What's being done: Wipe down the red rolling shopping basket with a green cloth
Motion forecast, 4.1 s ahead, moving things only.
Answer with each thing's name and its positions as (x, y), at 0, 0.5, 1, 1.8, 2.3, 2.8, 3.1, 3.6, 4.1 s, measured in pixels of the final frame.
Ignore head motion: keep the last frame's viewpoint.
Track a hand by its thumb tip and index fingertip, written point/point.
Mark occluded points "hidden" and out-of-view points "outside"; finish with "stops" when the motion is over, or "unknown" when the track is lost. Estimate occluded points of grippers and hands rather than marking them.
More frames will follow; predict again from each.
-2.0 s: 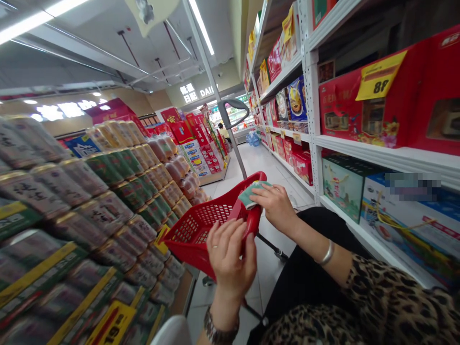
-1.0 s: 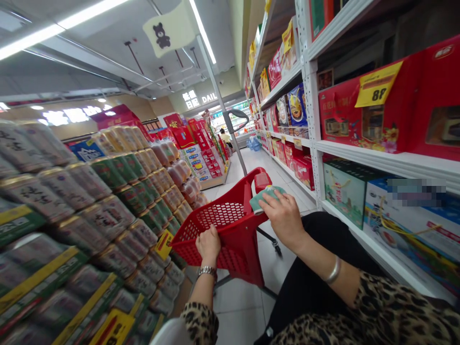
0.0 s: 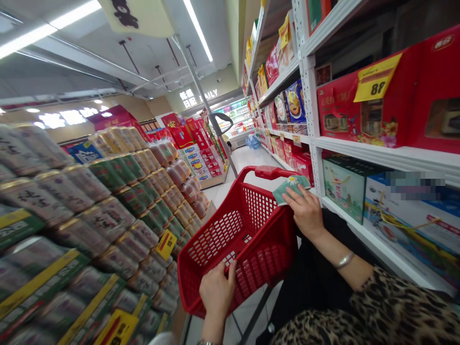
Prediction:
green cloth: (290, 189) (256, 232) (274, 204) (264, 217) (249, 235) (270, 205) (258, 220) (269, 202) (278, 183)
left hand: (220, 266)/(215, 277) (222, 268)/(217, 281) (224, 267)/(217, 280) (198, 273)/(203, 281) (203, 274)/(206, 274) (203, 258)/(203, 273) (204, 259)/(204, 272) (204, 259)/(204, 270) (206, 257)/(206, 267)
right hand: (283, 206)/(270, 200) (248, 247)/(240, 245) (265, 218)/(256, 215) (254, 229)/(248, 227) (240, 250)/(233, 247) (263, 221)/(255, 218) (253, 236)/(243, 232) (265, 212)/(257, 211) (275, 197)/(263, 193)

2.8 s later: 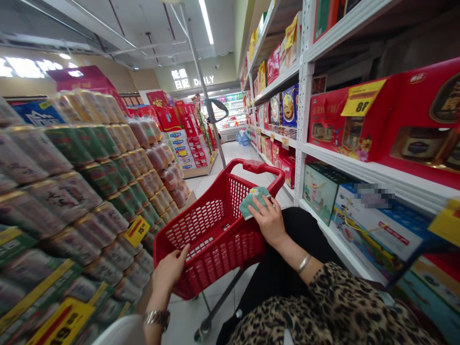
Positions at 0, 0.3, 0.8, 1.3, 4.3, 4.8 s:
green cloth: (253, 201) (240, 215) (252, 199) (263, 182) (224, 229) (227, 234)
right hand: (244, 216)/(237, 212) (232, 229)/(224, 225) (247, 208)/(240, 206) (259, 195)/(248, 190) (219, 229)/(218, 226) (222, 233)/(222, 233)

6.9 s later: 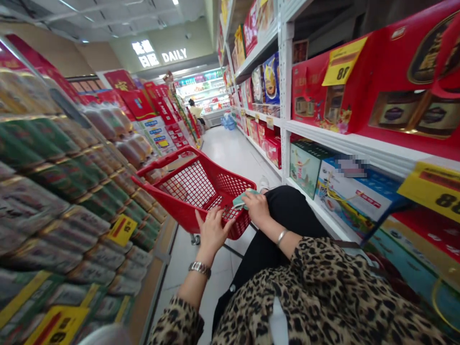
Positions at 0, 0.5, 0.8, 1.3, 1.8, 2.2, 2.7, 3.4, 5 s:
red rolling shopping basket: (201, 196) (200, 202) (199, 201) (200, 204) (207, 203) (207, 205) (203, 207) (204, 209) (200, 213)
green cloth: (244, 198) (238, 207) (243, 200) (243, 185) (197, 204) (211, 206) (247, 179) (245, 183) hidden
left hand: (222, 220)/(217, 214) (202, 215)/(193, 219) (215, 207)/(207, 212) (169, 210)/(151, 211) (166, 214)/(161, 226) (159, 219)/(159, 230) (161, 223)/(161, 235) (166, 220)/(166, 233) (166, 229)/(165, 242)
right hand: (238, 204)/(232, 203) (238, 216)/(226, 214) (243, 209)/(233, 204) (239, 191)/(235, 191) (195, 210)/(184, 208) (207, 217)/(199, 215) (243, 185)/(238, 186) (240, 197)/(233, 190) unknown

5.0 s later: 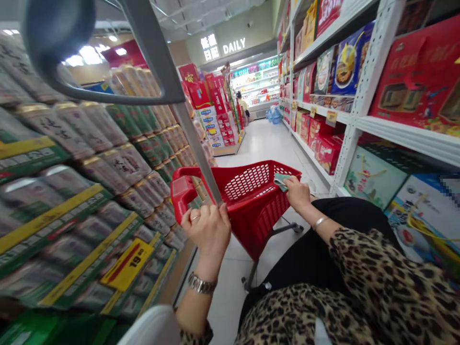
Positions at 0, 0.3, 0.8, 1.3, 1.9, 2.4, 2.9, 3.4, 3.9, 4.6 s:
red rolling shopping basket: (244, 203) (246, 200) (253, 193) (252, 191) (261, 191) (271, 188) (270, 185) (267, 185) (269, 183) (258, 186)
green cloth: hidden (262, 194) (272, 188) (283, 191) (286, 187) (261, 176) (250, 180) (306, 179) (264, 171) (270, 186)
left hand: (213, 210)/(210, 221) (220, 206)/(216, 214) (210, 187)/(210, 180) (216, 181)/(221, 179) (212, 171)/(217, 170) (219, 177)/(223, 185) (214, 178)/(218, 185) (217, 176)/(221, 184) (221, 175)/(225, 183) (208, 180)/(212, 187)

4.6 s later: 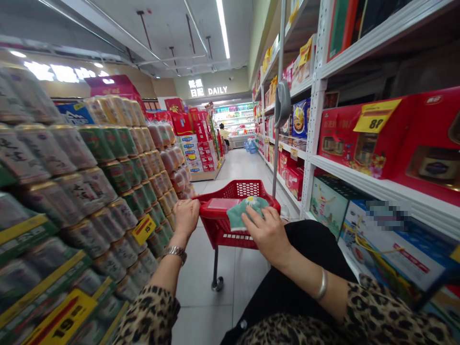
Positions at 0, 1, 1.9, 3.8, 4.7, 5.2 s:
red rolling shopping basket: (236, 213) (227, 213) (224, 225) (233, 222) (227, 221) (224, 220)
green cloth: (245, 212) (242, 212) (210, 159) hidden (236, 221) (225, 217)
left hand: (187, 208)/(191, 215) (214, 205)/(219, 202) (186, 224)/(182, 238) (174, 205)/(180, 210) (164, 200)/(166, 209) (161, 199)/(159, 208)
right hand: (239, 224)/(231, 220) (244, 223)/(229, 218) (207, 172)/(192, 167) unknown

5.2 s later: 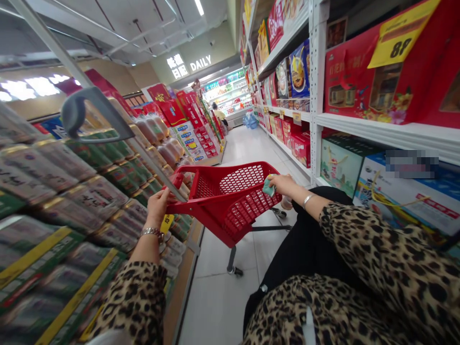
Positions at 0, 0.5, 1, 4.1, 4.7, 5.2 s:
red rolling shopping basket: (230, 199) (229, 200) (228, 205) (247, 184) (251, 191) (246, 182)
green cloth: (230, 197) (218, 194) (245, 197) (243, 219) (262, 216) (239, 222)
left hand: (162, 192)/(163, 201) (160, 195)/(162, 204) (153, 204)/(156, 209) (226, 206)/(224, 197) (219, 201)/(212, 201) unknown

